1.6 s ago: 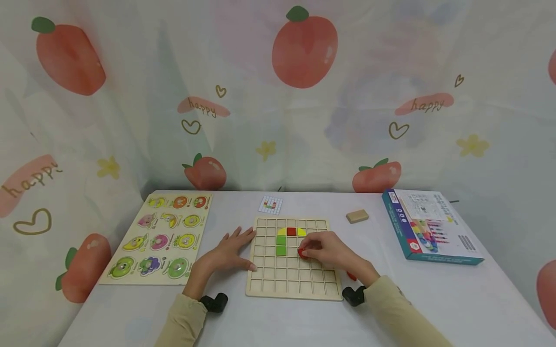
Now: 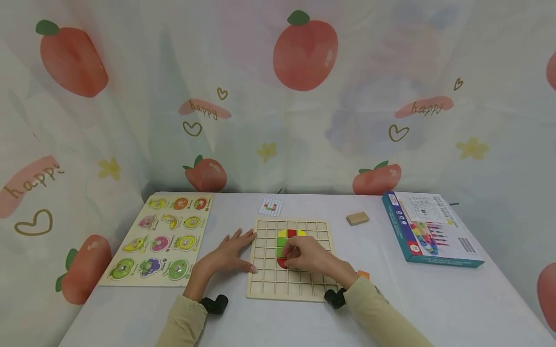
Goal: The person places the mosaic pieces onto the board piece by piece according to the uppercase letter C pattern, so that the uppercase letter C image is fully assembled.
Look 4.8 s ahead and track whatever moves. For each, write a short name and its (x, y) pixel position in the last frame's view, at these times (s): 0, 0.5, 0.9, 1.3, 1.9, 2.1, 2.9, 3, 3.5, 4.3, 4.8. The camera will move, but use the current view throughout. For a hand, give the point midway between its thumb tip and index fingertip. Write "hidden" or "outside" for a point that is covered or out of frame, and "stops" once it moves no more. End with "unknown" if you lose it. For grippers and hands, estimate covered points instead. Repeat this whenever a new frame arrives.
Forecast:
orange square mosaic piece: (364, 276) (364, 276) (364, 276) (364, 276) (364, 277) (363, 273) (325, 257) (320, 257) (303, 259) (293, 263) (293, 264)
right hand: (295, 260) (322, 258) (346, 261) (364, 269) (370, 276) (369, 272) (333, 255) (329, 255) (313, 258) (304, 263) (323, 261)

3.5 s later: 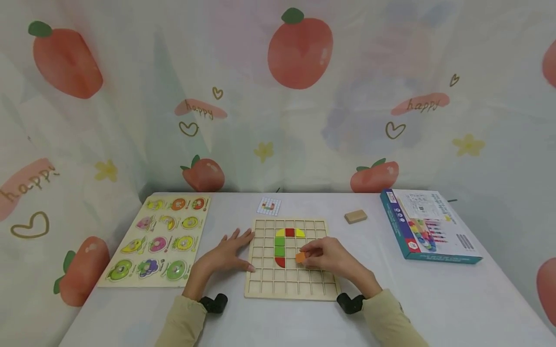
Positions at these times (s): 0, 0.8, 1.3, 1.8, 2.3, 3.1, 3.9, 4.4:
red quarter-circle mosaic piece: (351, 275) (351, 275) (351, 275) (351, 275) (351, 275) (345, 263) (315, 258) hidden
right hand: (311, 257) (302, 262) (321, 259) (344, 258) (357, 266) (351, 265) (324, 255) unknown

